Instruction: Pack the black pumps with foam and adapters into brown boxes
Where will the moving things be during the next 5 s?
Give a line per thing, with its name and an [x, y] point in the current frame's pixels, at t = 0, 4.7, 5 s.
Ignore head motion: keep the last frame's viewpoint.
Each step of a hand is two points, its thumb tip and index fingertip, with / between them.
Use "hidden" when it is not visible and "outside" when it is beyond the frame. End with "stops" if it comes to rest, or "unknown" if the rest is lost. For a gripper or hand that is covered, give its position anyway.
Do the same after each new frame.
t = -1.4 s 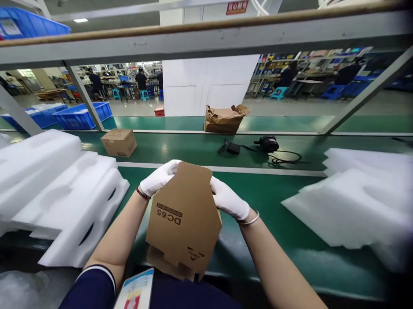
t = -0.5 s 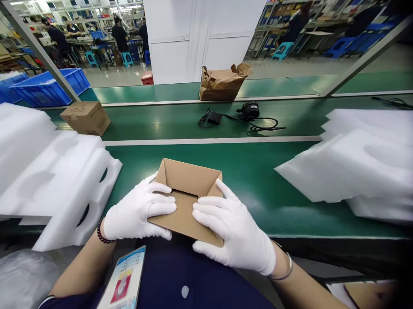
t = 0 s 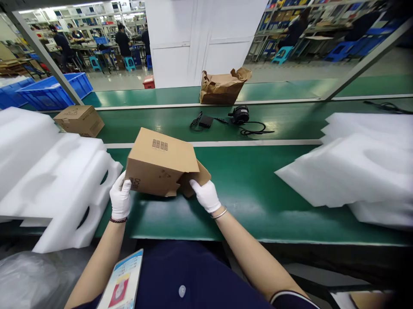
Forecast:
brown cardboard box: [163, 165] [151, 140] [151, 140]
black pump: [241, 115] [177, 193] [175, 197]
black power adapter with cable: [206, 122] [246, 173] [249, 181]
left hand: [128, 177]/[125, 168] [167, 201]/[172, 185] [165, 206]/[169, 187]
right hand: [192, 181]/[192, 171] [204, 156]/[206, 150] [230, 150]/[227, 149]

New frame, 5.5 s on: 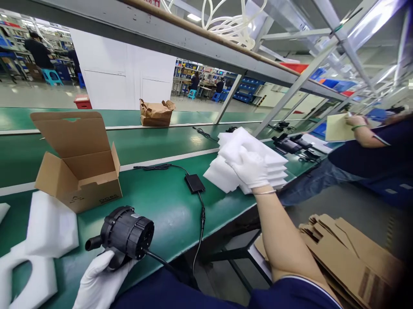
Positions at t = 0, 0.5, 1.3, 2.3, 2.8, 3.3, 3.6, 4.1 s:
black pump: [127, 234] [126, 235] [124, 235] [114, 232] [120, 235] [112, 240] [109, 244] hidden
white foam insert with hole: [237, 154] [166, 192] [185, 197] [142, 225] [141, 228] [140, 227] [136, 228] [128, 229]
white foam insert with hole: [52, 226] [52, 226] [52, 226] [52, 226] [52, 226] [52, 226] [32, 227] [75, 258]
right hand: [225, 161]/[235, 158] [170, 211]/[168, 204] [186, 207]/[181, 208] [143, 211]/[133, 222] [144, 209]/[133, 215] [112, 243]/[110, 250] [107, 247]/[106, 253] [98, 258]/[96, 259]

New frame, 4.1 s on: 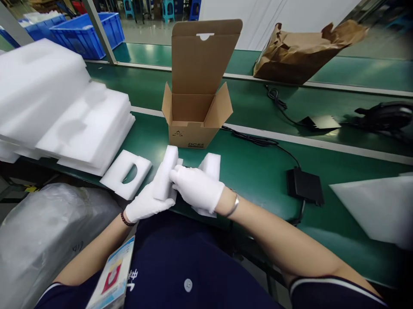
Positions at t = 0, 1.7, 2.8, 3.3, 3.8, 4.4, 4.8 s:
black pump: hidden [195, 182] [198, 186] [194, 182] [193, 100] [192, 113] [192, 113]
black power adapter with cable: [306, 186] [306, 186] [306, 186] [306, 186] [306, 186] [306, 186] [238, 192]
white foam insert with hole: [208, 182] [235, 182] [228, 190] [221, 184] [221, 88] [218, 107] [218, 107]
white foam insert with hole: [166, 174] [181, 186] [181, 183] [175, 178] [177, 86] [184, 105] [184, 105]
left hand: [175, 201]/[170, 172] [217, 172]/[215, 161] [213, 167]/[213, 160] unknown
right hand: [178, 184]/[177, 185] [170, 193]/[193, 184] [229, 163]/[222, 155] [220, 180]/[212, 175] [214, 94]/[218, 93] [240, 129]/[229, 121] [232, 214]/[237, 217]

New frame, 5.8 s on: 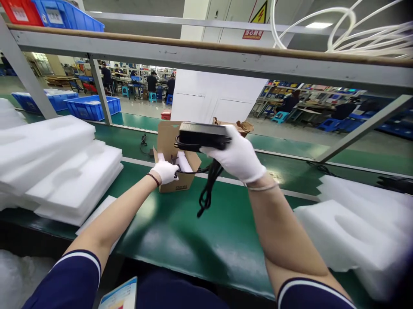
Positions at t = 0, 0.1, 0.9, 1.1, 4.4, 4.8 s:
black power adapter with cable: [203, 137] [179, 147] [187, 172] [190, 180] [183, 172] [184, 171]
left hand: [177, 179]/[175, 173] [182, 186]/[179, 181] [189, 195]/[185, 191] [186, 192]/[183, 189] [177, 170]/[183, 166] [177, 173]/[180, 166]
right hand: [199, 147]/[204, 135] [186, 152]/[187, 143] unknown

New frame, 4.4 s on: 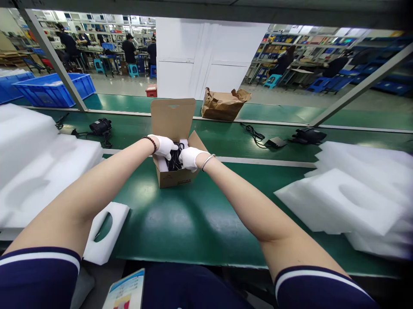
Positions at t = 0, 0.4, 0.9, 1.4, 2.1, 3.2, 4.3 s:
left hand: [168, 159]/[175, 152] [169, 162]/[172, 153] [181, 176]/[188, 147] [186, 169]/[184, 153] [174, 175]/[167, 165] [177, 171]/[168, 168] [193, 216]/[187, 206]
right hand: [182, 167]/[178, 163] [183, 166]/[174, 147] [185, 167]/[179, 148] [182, 140]/[179, 139] [196, 167]/[191, 160] [183, 170]/[180, 166] outside

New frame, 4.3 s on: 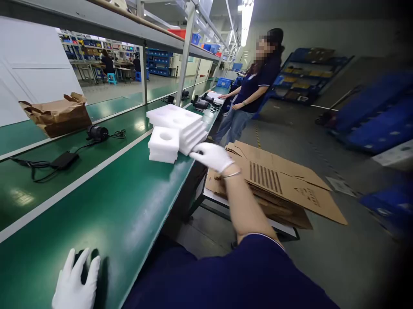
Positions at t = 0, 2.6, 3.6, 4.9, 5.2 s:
brown cardboard box: hidden [94, 277] [90, 249] outside [3, 238]
right hand: [189, 159]/[191, 158] [101, 254]/[105, 236] [133, 246]/[114, 216] [55, 178]/[54, 170] [27, 202]/[38, 187]

